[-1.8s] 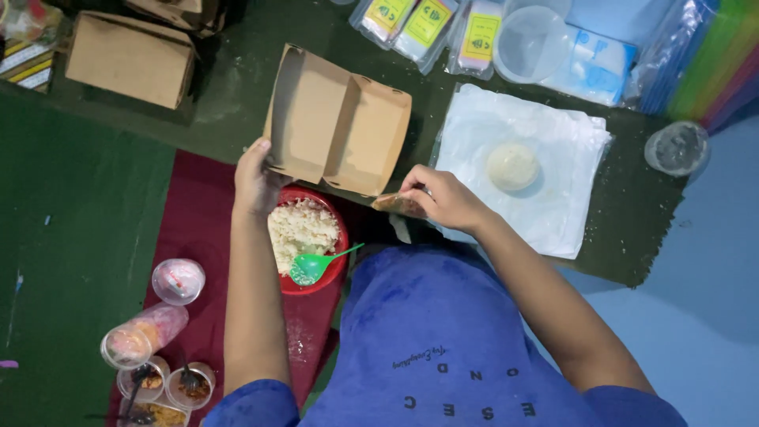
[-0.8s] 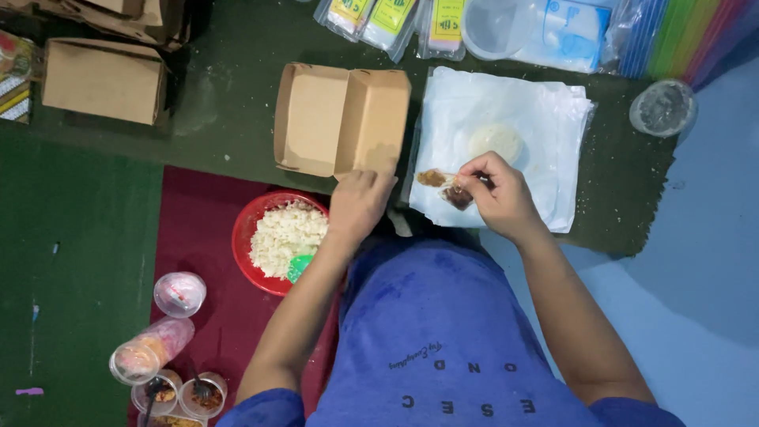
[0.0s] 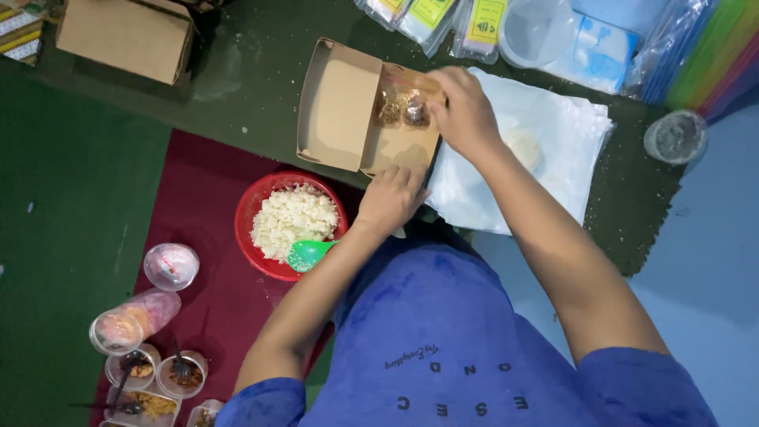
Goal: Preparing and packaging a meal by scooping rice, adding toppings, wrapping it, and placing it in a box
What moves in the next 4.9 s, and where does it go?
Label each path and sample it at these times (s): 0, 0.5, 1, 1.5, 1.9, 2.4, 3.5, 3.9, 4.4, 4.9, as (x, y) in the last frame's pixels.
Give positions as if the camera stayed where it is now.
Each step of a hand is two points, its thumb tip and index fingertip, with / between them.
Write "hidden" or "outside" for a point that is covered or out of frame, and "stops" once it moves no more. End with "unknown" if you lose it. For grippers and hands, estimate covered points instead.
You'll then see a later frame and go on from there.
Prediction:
left hand: (427, 190)/(420, 168) (416, 122)/(424, 106) (415, 125)/(426, 114) (403, 185)/(412, 175) (397, 167)/(407, 158) (481, 200)/(491, 155) (521, 188)/(529, 136) (526, 193)/(529, 140) (514, 176)/(533, 124) (529, 116)/(524, 115)
right hand: (432, 103)/(426, 80) (422, 179)/(431, 149) (416, 192)/(430, 149) (459, 194)/(467, 166) (509, 179)/(572, 151) (503, 188)/(539, 149) (521, 184)/(562, 143) (514, 190)/(560, 146) (538, 174)/(556, 148) (495, 184)/(528, 142)

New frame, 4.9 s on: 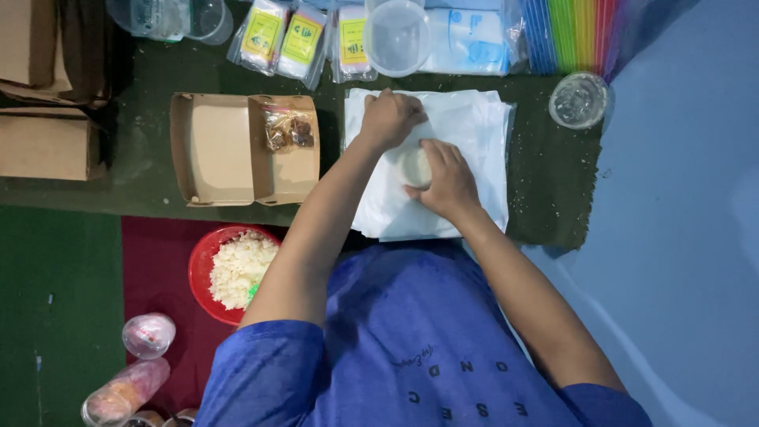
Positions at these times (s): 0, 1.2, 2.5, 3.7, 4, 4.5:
left hand: (420, 116)/(417, 116) (398, 226)/(385, 153) (431, 195)/(420, 151) (416, 202)/(421, 154) (427, 195)/(413, 141) (411, 178)/(397, 157)
right hand: (403, 191)/(421, 143) (432, 209)/(459, 166) (421, 209)/(442, 165) (426, 182)/(440, 167) (433, 170)/(443, 163) (418, 177)/(435, 164)

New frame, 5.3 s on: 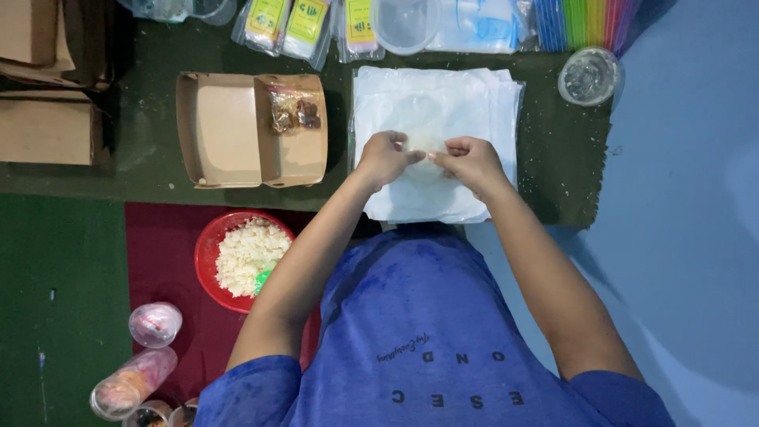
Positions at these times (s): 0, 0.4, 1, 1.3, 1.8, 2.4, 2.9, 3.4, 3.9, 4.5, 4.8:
clear plastic cup: (423, 154) (433, 142) (554, 157) stops
white wrapping paper sheet: (433, 145) (433, 145) (433, 145) (433, 145) (433, 145) (427, 135) (427, 128) stops
left hand: (420, 155)/(403, 139) (431, 147)/(415, 114) (392, 222)/(397, 206) (396, 218)/(397, 211) (398, 206)/(395, 207) (389, 191)/(389, 184) (395, 181)/(394, 176) (398, 183)/(394, 161) (395, 156)/(392, 161) (385, 133)/(385, 137) (386, 128)/(382, 132)
right hand: (430, 155)/(446, 147) (443, 148)/(456, 130) (536, 175)/(549, 170) (537, 183)/(547, 175) (499, 196)/(506, 196) (460, 200)/(450, 193) (458, 170)/(458, 175) (457, 163)/(458, 168) (453, 165)/(458, 164) (471, 137)/(478, 134) (468, 124)/(473, 123)

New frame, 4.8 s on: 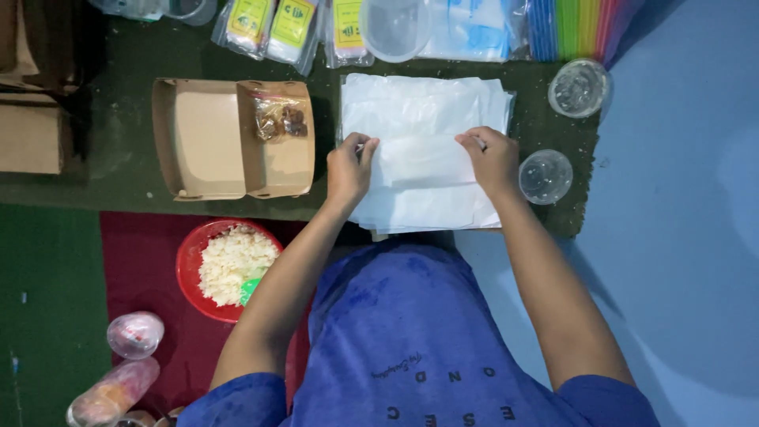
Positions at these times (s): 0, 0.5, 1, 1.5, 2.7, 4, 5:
white wrapping paper sheet: (420, 135) (417, 137) (417, 144) (415, 144) (414, 168) (425, 165) (430, 124)
left hand: (376, 139)/(371, 142) (377, 139)/(373, 142) (387, 117)/(392, 101) (403, 114)/(404, 110) (404, 176)/(405, 172) (412, 173)/(400, 144) (410, 175)/(396, 137)
right hand: (458, 135)/(463, 134) (420, 185)/(419, 157) (412, 193)/(409, 161) (416, 182)/(412, 160) (424, 176)/(424, 158) (430, 181)/(461, 179) (417, 123)/(426, 119)

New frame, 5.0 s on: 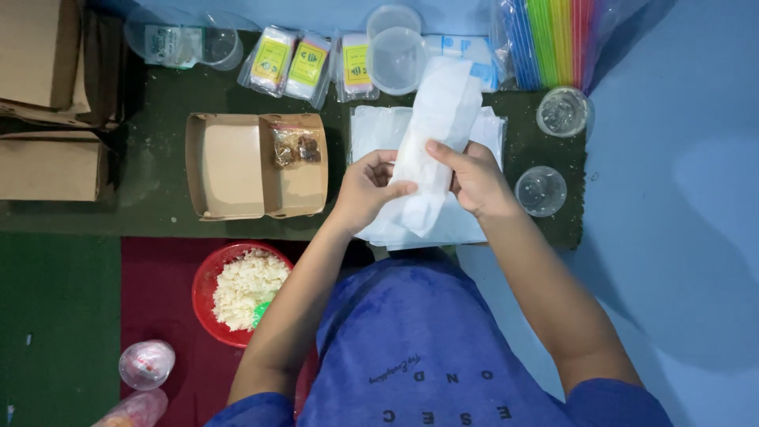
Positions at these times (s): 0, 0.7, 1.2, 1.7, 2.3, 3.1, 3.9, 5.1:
white wrapping paper sheet: (434, 145) (427, 109) (416, 122) (393, 122) (389, 132) (407, 128) (417, 173) (417, 171)
left hand: (419, 188)/(405, 156) (367, 156)/(398, 165) (405, 156)/(406, 153) (405, 158)/(390, 151) (406, 148)/(400, 154) (384, 106)/(368, 103) (401, 154)/(418, 137) (415, 174)/(398, 152)
right hand: (423, 141)/(431, 140) (404, 131)/(417, 125) (399, 157)/(409, 139) (399, 173)/(409, 146) (397, 183)/(408, 147) (410, 161)/(416, 152) (415, 183)/(420, 169) (425, 163)/(427, 154)

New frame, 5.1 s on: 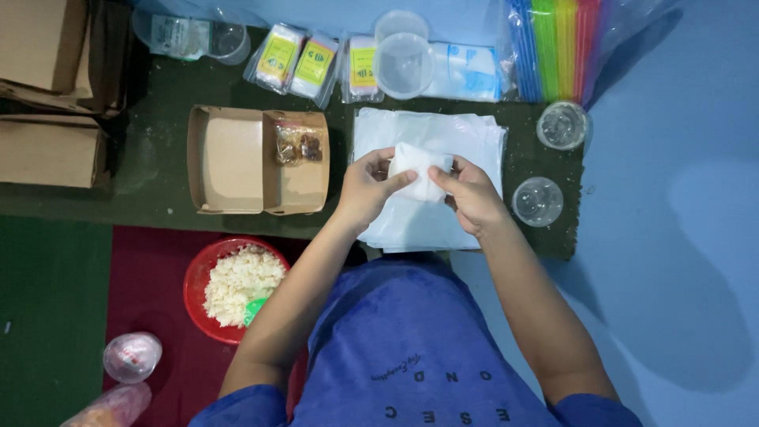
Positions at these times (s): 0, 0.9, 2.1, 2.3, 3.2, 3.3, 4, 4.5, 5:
brown cardboard clamshell box: (260, 160) (260, 160) (260, 160) (260, 160) (260, 160) (260, 160) (288, 148) stops
white wrapping paper sheet: (420, 173) (264, 177) (250, 174) (245, 172) (236, 177) (236, 177) (236, 177) hidden hidden
left hand: (419, 176)/(403, 153) (299, 176)/(289, 173) (300, 194)/(288, 180) (296, 195)/(288, 179) (203, 179)/(167, 159) (177, 187)/(164, 176) (275, 209)/(277, 193) (311, 205)/(312, 197) (315, 215)/(311, 187)
right hand: (429, 166)/(431, 157) (365, 192)/(372, 174) (316, 189)/(305, 159) (302, 192)/(295, 163) (321, 211)/(318, 168) (325, 209)/(325, 166) (328, 217)/(324, 185) (330, 215)/(325, 182) (334, 194)/(316, 158)

